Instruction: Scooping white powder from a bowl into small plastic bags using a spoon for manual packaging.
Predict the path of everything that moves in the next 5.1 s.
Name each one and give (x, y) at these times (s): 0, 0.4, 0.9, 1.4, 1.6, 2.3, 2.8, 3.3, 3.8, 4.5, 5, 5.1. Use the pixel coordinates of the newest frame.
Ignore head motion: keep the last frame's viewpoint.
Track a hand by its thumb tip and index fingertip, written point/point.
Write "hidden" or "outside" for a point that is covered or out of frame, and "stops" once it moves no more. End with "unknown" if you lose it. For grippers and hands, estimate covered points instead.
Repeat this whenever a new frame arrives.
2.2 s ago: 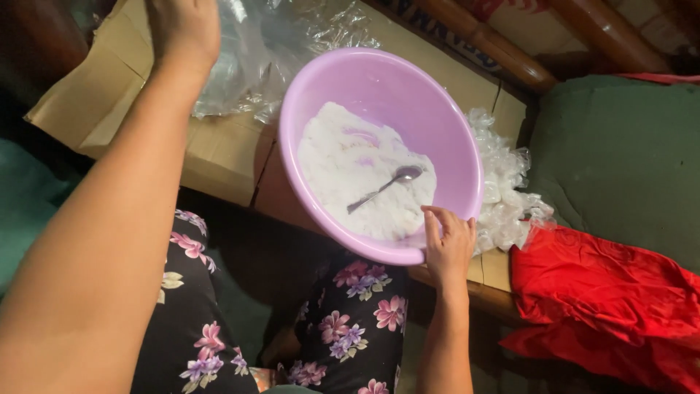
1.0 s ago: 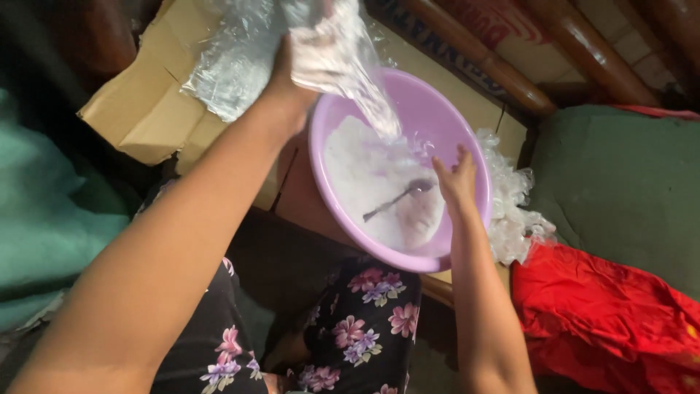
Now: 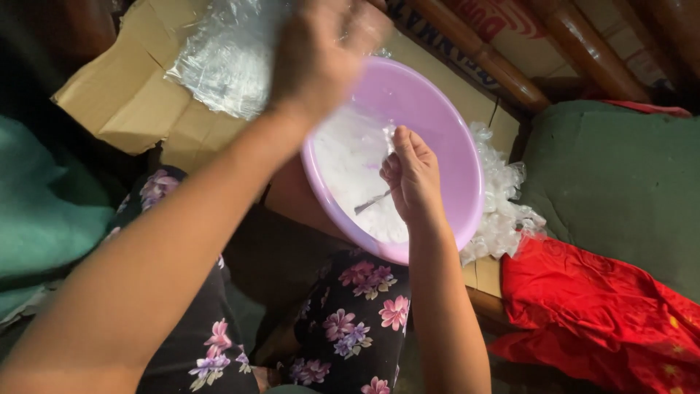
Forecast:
metal spoon: (376, 199) (376, 199) (376, 199) (376, 199) (376, 199) (376, 199) (376, 199) (376, 199) (392, 189) (439, 170) (408, 178) (397, 182)
small clear plastic bag: (372, 134) (401, 152) (395, 140) (397, 141) (398, 145) (400, 142) (409, 125) (385, 97) (359, 67) (363, 82) (361, 93) (363, 98)
left hand: (384, 50)/(387, 61) (394, 151)/(393, 138) (380, 126)/(384, 127) (407, 129)/(388, 117) (406, 155)/(398, 139) (386, 136)/(390, 143) (399, 114)/(401, 112) (335, 56)/(355, 57) (335, 60)/(347, 58) (345, 70)/(356, 64) (341, 77)/(356, 75) (341, 81)/(358, 82)
right hand: (400, 130)/(401, 153) (423, 125)/(412, 146) (395, 140)/(409, 153) (390, 145)/(404, 144) (400, 137)/(404, 145) (400, 146)/(401, 136) (408, 134)/(404, 132) (374, 209)/(368, 197) (373, 196)/(371, 187) (445, 152)/(441, 154) (434, 175)/(428, 174) (422, 178)/(413, 176)

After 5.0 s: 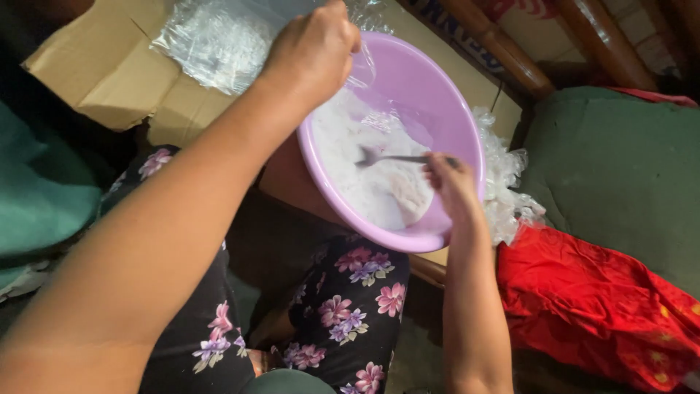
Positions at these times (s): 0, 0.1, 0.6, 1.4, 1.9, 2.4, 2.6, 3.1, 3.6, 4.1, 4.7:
metal spoon: (407, 159) (395, 162) (455, 145) (423, 127) (459, 137) (435, 166) (398, 176) (453, 143) (461, 132) (429, 116) (433, 161)
small clear plastic bag: (359, 68) (361, 73) (350, 74) (361, 130) (385, 114) (373, 115) (363, 117) (382, 117) (382, 119) (386, 124) (380, 123)
left hand: (338, 49)/(354, 48) (337, 55)/(356, 56) (352, 96)/(356, 111) (406, 151)/(404, 146) (389, 118)/(397, 96) (363, 95)/(373, 101) (350, 90)/(350, 102) (369, 109)/(384, 95) (359, 112)/(369, 97) (383, 126)/(396, 114) (383, 112)/(397, 91)
right hand: (433, 158)/(426, 157) (420, 160)/(410, 159) (499, 150)/(486, 149) (433, 82)/(440, 97) (515, 125)/(500, 133) (470, 152)/(454, 163) (431, 159)/(417, 167) (507, 139)/(490, 143) (517, 130)/(501, 135) (450, 99)/(451, 108) (477, 144)/(468, 153)

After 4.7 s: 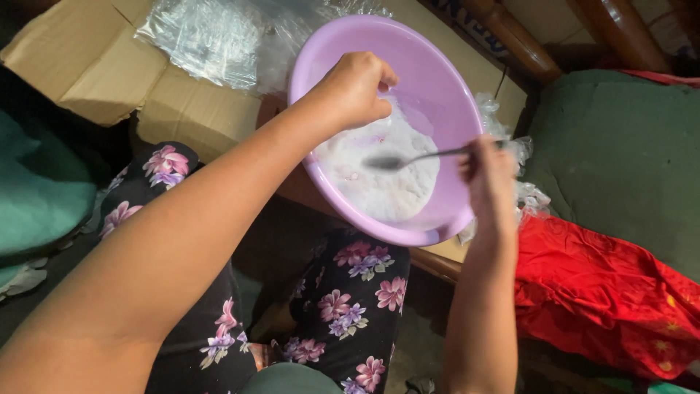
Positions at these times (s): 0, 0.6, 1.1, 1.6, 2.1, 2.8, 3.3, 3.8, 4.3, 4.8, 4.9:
metal spoon: (433, 154) (410, 163) stops
small clear plastic bag: (377, 115) (408, 132) (432, 109) (419, 166) (403, 147) (423, 152) (418, 133) (403, 114) (457, 128) (434, 136) (439, 135)
left hand: (380, 104)/(395, 81) (415, 105)/(432, 101) (416, 142)/(413, 131) (419, 154)/(439, 156) (392, 111)/(404, 113) (428, 151)/(442, 143) (413, 115)/(411, 110) (394, 110)/(394, 101) (454, 137)/(464, 112) (427, 127)/(426, 74) (443, 137)/(437, 78)
right hand: (480, 136)/(470, 145) (398, 140)/(415, 106) (440, 93)/(442, 91) (392, 171)/(396, 156) (416, 138)/(420, 107) (443, 146)/(438, 144) (435, 128)/(445, 133) (405, 123)/(420, 118) (461, 126)/(470, 127) (439, 147)/(443, 132) (441, 141)/(447, 132)

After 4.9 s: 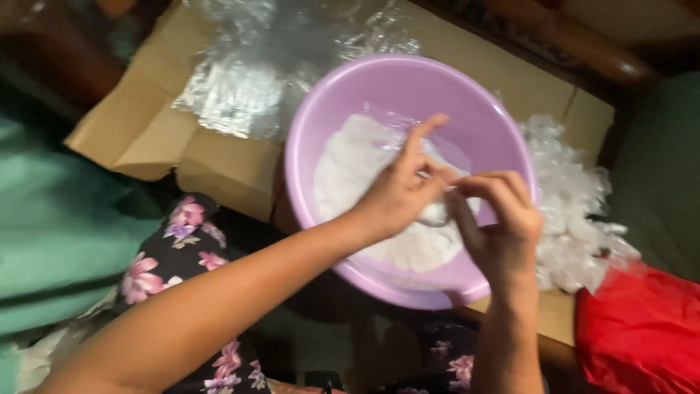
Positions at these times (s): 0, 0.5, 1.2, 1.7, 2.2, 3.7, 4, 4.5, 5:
metal spoon: (441, 213) (441, 213) (441, 213) (441, 213) (441, 213) (441, 213) (441, 213) (441, 213) (421, 217)
small clear plastic bag: (451, 184) (601, 157) hidden hidden hidden hidden hidden hidden hidden
small clear plastic bag: hidden hidden hidden (277, 68) (332, 77) (439, 180) (442, 174) (437, 165) (326, 73)
left hand: (453, 187)/(445, 120) (431, 186)/(441, 141) (296, 50)/(295, 33) (273, 63)/(281, 64) (362, 43)/(353, 48) (432, 187)/(436, 163) (438, 171)/(439, 156) (411, 167)/(418, 175) (323, 83)/(334, 81)
right hand: (456, 190)/(459, 181) (650, 155)/(652, 160) (547, 212)/(558, 190) (542, 224)/(547, 208) (546, 212)/(568, 181) (459, 170)/(471, 158) (443, 185)/(462, 171) (455, 184)/(466, 182) (458, 229)/(446, 218)

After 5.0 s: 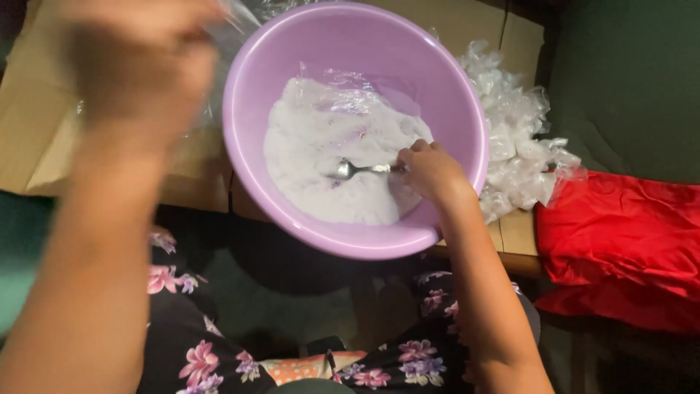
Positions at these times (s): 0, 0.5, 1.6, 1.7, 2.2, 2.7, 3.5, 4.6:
metal spoon: (377, 169) (378, 154) (405, 121) (405, 122) (442, 124) (407, 147) (444, 112) (353, 176)
small clear plastic bag: (227, 27) (259, 68) (317, 113) (329, 128) (291, 119) (311, 133) (322, 122) (331, 46)
left hand: (228, 39)/(239, 35) (261, 80)/(259, 45) (325, 102)/(327, 103) (344, 113)/(345, 114) (300, 69)/(299, 70) (314, 88)/(314, 88) (336, 69)/(335, 69) (311, 102)/(337, 87)
right hand: (413, 172)/(401, 164) (404, 139)/(396, 140) (451, 117)/(442, 114) (438, 115)/(427, 115) (488, 101)/(476, 107) (462, 117)/(447, 126) (453, 130)/(451, 120) (381, 144)/(385, 132)

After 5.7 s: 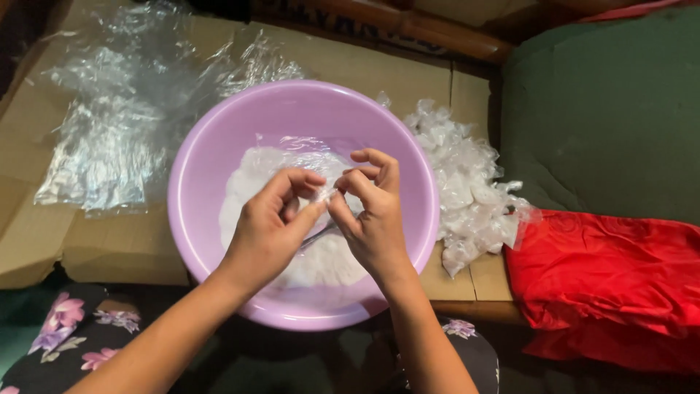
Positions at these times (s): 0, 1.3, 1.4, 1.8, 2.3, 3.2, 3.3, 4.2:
small clear plastic bag: hidden hidden hidden (86, 171) (321, 249) (347, 210) (331, 167) (343, 287)
left hand: (318, 205)/(321, 180) (158, 135)/(147, 107) (126, 165)/(106, 142) (55, 152)/(48, 162) (318, 240)/(332, 244) (348, 215)/(343, 192) (344, 186)/(347, 184) (318, 386)/(314, 368)
right hand: (335, 191)/(343, 194) (488, 161)/(496, 145) (468, 172)/(479, 147) (457, 193)/(461, 174) (312, 272)/(318, 185) (348, 176)/(357, 182) (349, 176)/(368, 172) (351, 221)/(362, 232)

